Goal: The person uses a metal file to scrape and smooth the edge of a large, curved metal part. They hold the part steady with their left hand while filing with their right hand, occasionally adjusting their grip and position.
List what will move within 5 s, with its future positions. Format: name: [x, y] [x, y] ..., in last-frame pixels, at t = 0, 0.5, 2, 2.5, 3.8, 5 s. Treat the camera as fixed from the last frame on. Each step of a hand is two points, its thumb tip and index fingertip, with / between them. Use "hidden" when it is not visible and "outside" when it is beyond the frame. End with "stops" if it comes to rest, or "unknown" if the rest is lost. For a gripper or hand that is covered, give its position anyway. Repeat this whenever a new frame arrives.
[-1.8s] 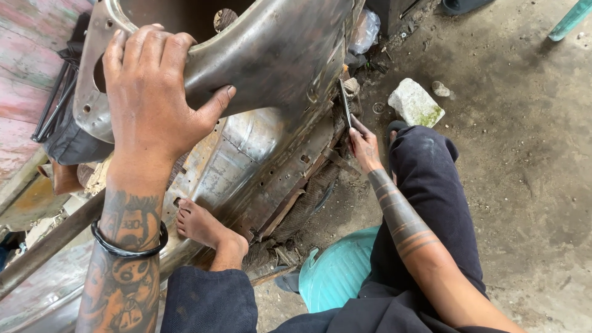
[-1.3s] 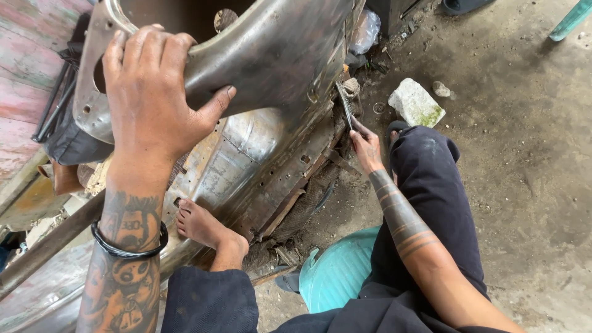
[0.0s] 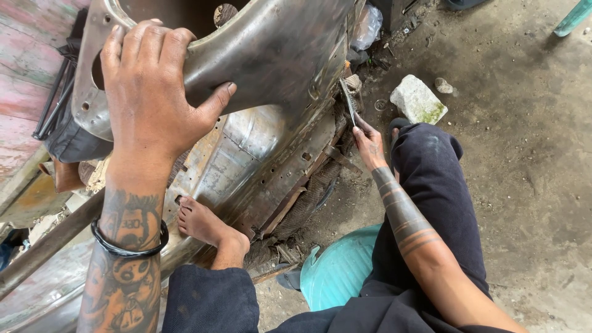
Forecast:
wire brush with red handle: [350, 109] [351, 110] [352, 113] [371, 108] [347, 98] [343, 185]
left hand: [231, 87]/[187, 39] [232, 88]/[188, 41] [240, 85]/[189, 35] [231, 118]/[178, 47] [124, 177]/[101, 211] [139, 194]/[111, 196]
right hand: [354, 128]/[355, 113] [354, 129]/[355, 113] [357, 130]/[357, 116] [377, 116]/[371, 115] [356, 109]/[343, 109] [352, 206]/[350, 192]

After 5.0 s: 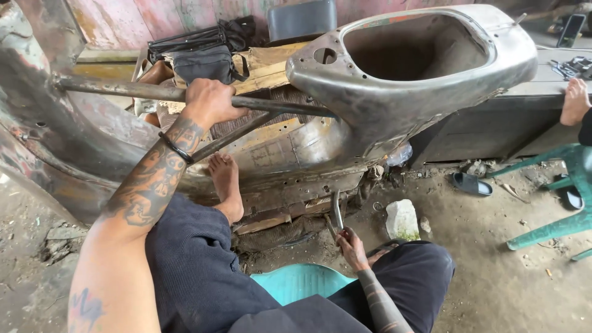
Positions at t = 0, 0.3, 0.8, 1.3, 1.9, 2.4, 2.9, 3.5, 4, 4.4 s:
wire brush with red handle: [339, 218] [334, 211] [323, 206] [323, 205] [325, 208] [325, 209] [328, 208] [327, 209] [329, 210] [333, 210]
right hand: [336, 236]/[338, 227] [336, 229]/[338, 219] [321, 227]/[321, 227] [323, 223]/[323, 225] [329, 218]/[325, 224] [331, 218]/[328, 226] [333, 217]/[330, 225] [334, 218]/[326, 226] [337, 218]/[326, 224] [340, 217]/[332, 225]

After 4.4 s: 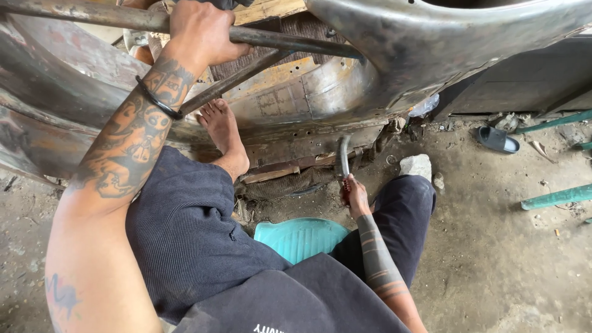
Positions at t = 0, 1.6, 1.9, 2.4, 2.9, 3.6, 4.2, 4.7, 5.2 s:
wire brush with red handle: [345, 166] [368, 162] [379, 160] [372, 167] [355, 163] [357, 162] [370, 155] [364, 151] [367, 148]
left hand: [252, 47]/[220, 34] [249, 45]/[221, 29] [246, 44]/[217, 36] [246, 45]/[219, 30] [248, 47]/[220, 25] [246, 45]/[218, 33] [247, 42]/[222, 26] [247, 42]/[224, 21] [249, 43]/[225, 30]
right hand: [352, 174]/[343, 182] [362, 174]/[357, 175] [366, 173]/[366, 177] [368, 174]/[362, 175] [353, 173]/[351, 175] [351, 173]/[357, 162] [374, 173]/[374, 165] [368, 169]/[368, 152] [366, 162]/[370, 149]

